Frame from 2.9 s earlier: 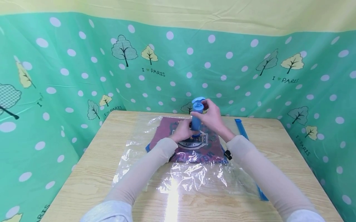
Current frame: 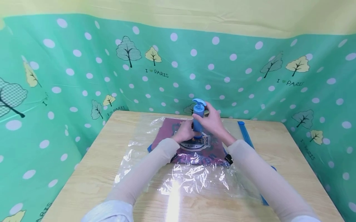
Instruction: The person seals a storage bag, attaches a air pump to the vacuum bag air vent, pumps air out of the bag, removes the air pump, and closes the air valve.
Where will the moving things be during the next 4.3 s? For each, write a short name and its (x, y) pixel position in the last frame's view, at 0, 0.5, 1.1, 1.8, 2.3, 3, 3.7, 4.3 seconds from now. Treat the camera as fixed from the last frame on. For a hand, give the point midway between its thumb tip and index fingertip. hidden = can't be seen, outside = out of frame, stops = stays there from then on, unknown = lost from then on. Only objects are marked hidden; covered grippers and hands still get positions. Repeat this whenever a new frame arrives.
left hand: (198, 128) (199, 129) (202, 120) stops
right hand: (194, 108) (196, 110) (196, 107) (202, 94) (205, 61) (199, 103) (207, 64) (198, 105)

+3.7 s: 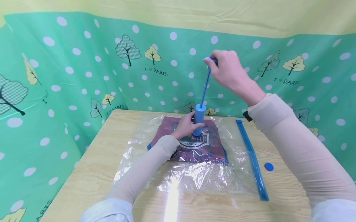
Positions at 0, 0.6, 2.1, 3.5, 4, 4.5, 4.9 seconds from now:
right hand: (206, 62) (197, 103) (199, 92) (203, 74) (202, 81) (199, 98) (208, 61)

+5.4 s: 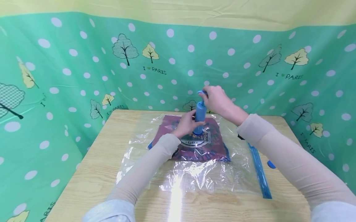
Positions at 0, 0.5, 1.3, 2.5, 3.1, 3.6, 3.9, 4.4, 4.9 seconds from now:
right hand: (199, 94) (199, 89) (199, 94) (199, 87) (199, 89) (203, 65) (197, 94) (199, 82) (201, 69)

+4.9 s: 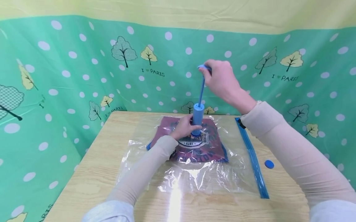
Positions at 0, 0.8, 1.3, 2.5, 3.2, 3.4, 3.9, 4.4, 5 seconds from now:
right hand: (199, 71) (197, 80) (201, 67) (202, 62) (195, 97) (196, 80) (196, 79) (195, 100) (198, 65)

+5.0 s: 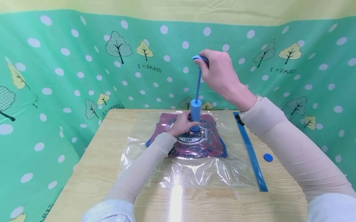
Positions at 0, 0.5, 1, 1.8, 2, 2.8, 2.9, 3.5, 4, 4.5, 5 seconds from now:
right hand: (194, 59) (192, 97) (193, 73) (192, 98) (193, 96) (199, 58) (198, 60) (193, 99) (194, 63) (194, 77) (194, 95)

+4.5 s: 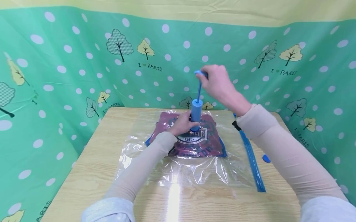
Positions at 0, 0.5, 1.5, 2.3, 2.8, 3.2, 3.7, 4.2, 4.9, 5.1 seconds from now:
right hand: (195, 77) (194, 94) (196, 81) (200, 66) (198, 69) (195, 98) (196, 79) (200, 56) (193, 98) (193, 98)

